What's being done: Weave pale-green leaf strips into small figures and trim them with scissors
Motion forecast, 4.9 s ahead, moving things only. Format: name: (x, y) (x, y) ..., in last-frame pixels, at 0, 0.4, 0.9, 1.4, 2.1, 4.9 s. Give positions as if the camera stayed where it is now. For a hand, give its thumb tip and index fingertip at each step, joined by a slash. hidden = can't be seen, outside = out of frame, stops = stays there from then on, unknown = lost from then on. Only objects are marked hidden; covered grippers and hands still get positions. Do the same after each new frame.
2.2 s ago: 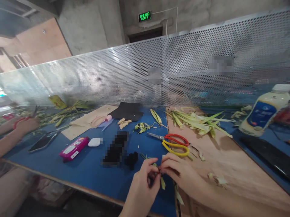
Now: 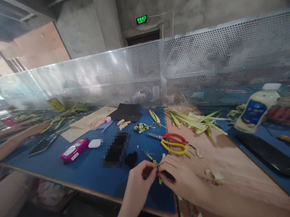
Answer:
left hand: (157, 168)/(158, 172) (157, 171)/(160, 174) (158, 173)/(162, 176) (157, 171)/(160, 174) (155, 168)/(158, 168) (151, 167)/(154, 169)
right hand: (162, 171)/(161, 176) (163, 172)/(158, 169) (164, 171)/(157, 174) (161, 169)/(163, 173) (163, 166)/(163, 170) unknown

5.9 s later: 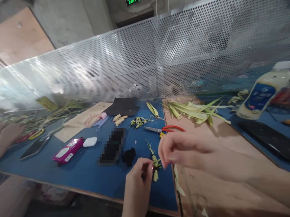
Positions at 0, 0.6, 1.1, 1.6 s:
left hand: (152, 164)/(154, 167) (152, 164)/(154, 166) (148, 161)/(151, 164) (145, 158)/(147, 166)
right hand: (171, 162)/(168, 168) (161, 166)/(165, 166) (167, 168)/(166, 170) (167, 177)/(163, 175)

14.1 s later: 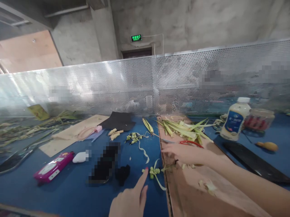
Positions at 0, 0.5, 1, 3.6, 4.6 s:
small woven leaf figure: (154, 172) (154, 172) (151, 175) (150, 178) (147, 177)
pale leaf scraps: (208, 187) (208, 187) (208, 187) hidden (203, 193)
left hand: (142, 188)/(144, 170) (145, 185)/(146, 167) (145, 183)/(146, 180) (146, 184)/(146, 184) (142, 184)/(143, 189)

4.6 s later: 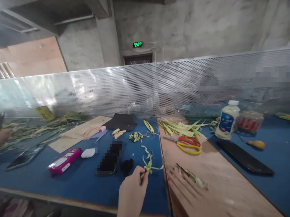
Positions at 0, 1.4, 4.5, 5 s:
pale leaf scraps: (196, 178) (236, 203) hidden hidden
left hand: (144, 173)/(145, 178) (144, 172)/(145, 177) (251, 201)/(242, 167) (209, 182)/(201, 148)
right hand: (178, 196)/(168, 181) (179, 183)/(176, 163) unknown

